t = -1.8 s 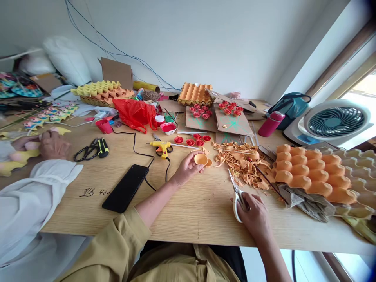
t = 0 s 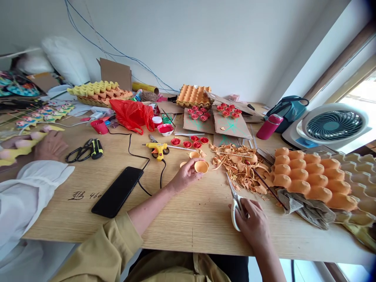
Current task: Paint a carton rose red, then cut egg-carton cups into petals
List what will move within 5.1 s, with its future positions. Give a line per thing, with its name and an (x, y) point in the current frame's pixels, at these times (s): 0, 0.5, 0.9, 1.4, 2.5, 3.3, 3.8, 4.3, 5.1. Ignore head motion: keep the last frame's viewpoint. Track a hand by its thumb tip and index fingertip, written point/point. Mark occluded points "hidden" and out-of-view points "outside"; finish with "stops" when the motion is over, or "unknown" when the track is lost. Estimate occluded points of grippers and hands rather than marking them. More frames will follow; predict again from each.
white-handled scissors: (236, 200) (234, 200) (221, 183) (216, 180) (215, 184) (217, 185) (221, 179) stops
orange egg-carton cup: (201, 167) (203, 169) (202, 175) (199, 174) (203, 182) (204, 182) (201, 177) stops
left hand: (205, 175)/(205, 163) (208, 179)/(206, 165) (206, 185)/(204, 169) (203, 182)/(200, 170) (205, 191)/(207, 176) (206, 191)/(209, 177) (203, 185)/(203, 172) (204, 184)/(200, 172) (203, 183)/(204, 169)
right hand: (233, 207)/(238, 212) (232, 208)/(237, 213) (220, 190)/(223, 189) (218, 187)/(220, 186) (216, 190)/(218, 187) (218, 192)/(223, 192) (221, 184)/(225, 187) (218, 186)/(223, 190) (218, 186)/(223, 189)

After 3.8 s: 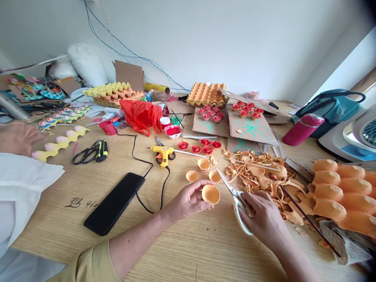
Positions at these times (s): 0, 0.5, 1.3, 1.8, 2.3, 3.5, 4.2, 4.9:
white-handled scissors: (236, 197) (233, 200) (234, 199) (234, 199) (234, 200) (220, 204) (220, 205) (223, 209)
orange egg-carton cup: (211, 194) (204, 192) (208, 192) (202, 191) (205, 190) (203, 194) (204, 197) (204, 198)
left hand: (213, 207)/(213, 187) (214, 206)/(210, 187) (213, 205)/(214, 184) (212, 206)/(208, 181) (211, 201)/(209, 184) (214, 207)/(204, 187) (215, 209)/(203, 190) (216, 211)/(207, 191)
right hand: (236, 204)/(242, 208) (233, 207)/(239, 213) (233, 207)/(240, 212) (234, 207)/(237, 208) (234, 208)/(237, 210) (222, 215)/(226, 217) (220, 215)/(226, 216) (222, 221)/(232, 227)

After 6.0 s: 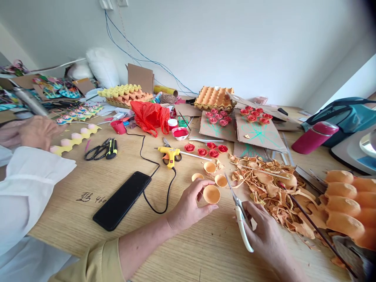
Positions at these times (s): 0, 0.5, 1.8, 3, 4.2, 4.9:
orange egg-carton cup: (211, 194) (192, 173) (203, 196) (183, 178) (188, 178) (216, 193)
left hand: (217, 207)/(215, 186) (192, 179)/(195, 166) (203, 208)/(206, 189) (184, 184)/(187, 174) (189, 186)/(191, 174) (227, 204)/(216, 188)
right hand: (234, 215)/(243, 224) (237, 216)/(246, 223) (239, 218)/(244, 222) (238, 216)/(243, 223) (236, 218)/(242, 223) (232, 219)/(235, 219)

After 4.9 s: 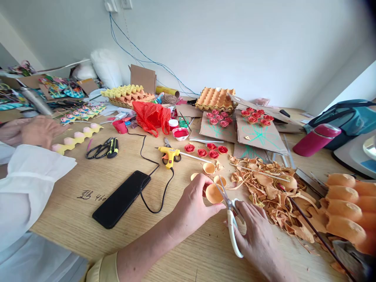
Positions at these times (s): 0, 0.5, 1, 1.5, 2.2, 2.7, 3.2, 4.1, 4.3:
white-handled scissors: (230, 207) (230, 208) (232, 209) (238, 206) (239, 205) (237, 206) (227, 210) stops
orange egg-carton cup: (214, 193) (214, 196) (216, 198) (184, 179) (185, 183) (186, 185) (207, 193) (209, 197) (210, 199)
left hand: (225, 205)/(214, 188) (225, 207)/(213, 190) (222, 212)/(216, 193) (184, 185)/(187, 172) (185, 190)/(188, 174) (187, 192)/(188, 180) (217, 205)/(203, 189) (221, 208)/(204, 192) (219, 212)/(205, 195)
right hand: (230, 221)/(233, 220) (228, 219)/(236, 224) (230, 219)/(238, 225) (235, 216)/(241, 221) (235, 218)/(241, 219) (234, 218)/(240, 222) (224, 222)/(231, 225) (227, 223)/(237, 231) (227, 222)/(235, 226)

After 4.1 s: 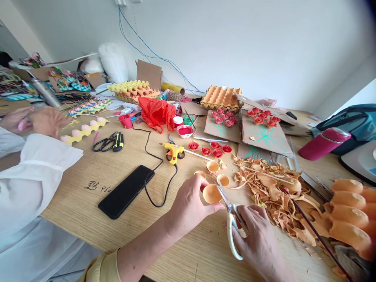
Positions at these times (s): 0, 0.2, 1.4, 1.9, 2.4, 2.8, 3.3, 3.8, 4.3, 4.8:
orange egg-carton cup: (212, 194) (213, 197) (213, 197) (213, 197) (207, 187) (208, 188) (211, 195) (210, 192) (206, 188) (206, 185)
left hand: (223, 206)/(207, 189) (222, 210)/(208, 192) (218, 210)/(213, 190) (217, 210)/(212, 191) (212, 200)/(215, 179) (212, 199)/(212, 180) (218, 211)/(214, 188) (215, 204)/(214, 184) (211, 200)/(211, 179) (207, 193)/(208, 178)

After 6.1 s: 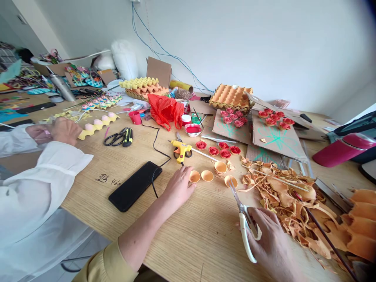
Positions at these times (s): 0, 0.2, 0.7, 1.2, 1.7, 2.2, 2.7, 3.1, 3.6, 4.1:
white-handled scissors: (242, 211) (242, 210) (234, 210) (233, 211) (236, 212) (244, 208) (243, 208) (244, 208) (262, 208) (269, 206)
orange egg-carton cup: (194, 177) (195, 177) (214, 191) (217, 196) (217, 195) (197, 177) stops
orange egg-carton cup: (231, 182) (231, 182) (231, 182) (231, 182) (231, 182) (231, 182) (231, 182) (231, 182) (231, 182) (243, 195)
left hand: (193, 183)/(196, 170) (191, 182)/(196, 171) (217, 202)/(211, 185) (222, 209)/(212, 190) (222, 209)/(214, 190) (196, 183)/(199, 173) (197, 183)/(197, 174) (196, 185)/(196, 169) (222, 192)/(231, 186) (233, 198)/(240, 201)
right hand: (240, 222)/(244, 226) (240, 222)/(246, 227) (233, 222)/(238, 226) (231, 220)/(238, 226) (236, 222)/(244, 231) (241, 220)/(249, 227) (240, 221)/(249, 227) (241, 221)/(250, 228) (253, 217)/(260, 228) (260, 212)/(260, 216)

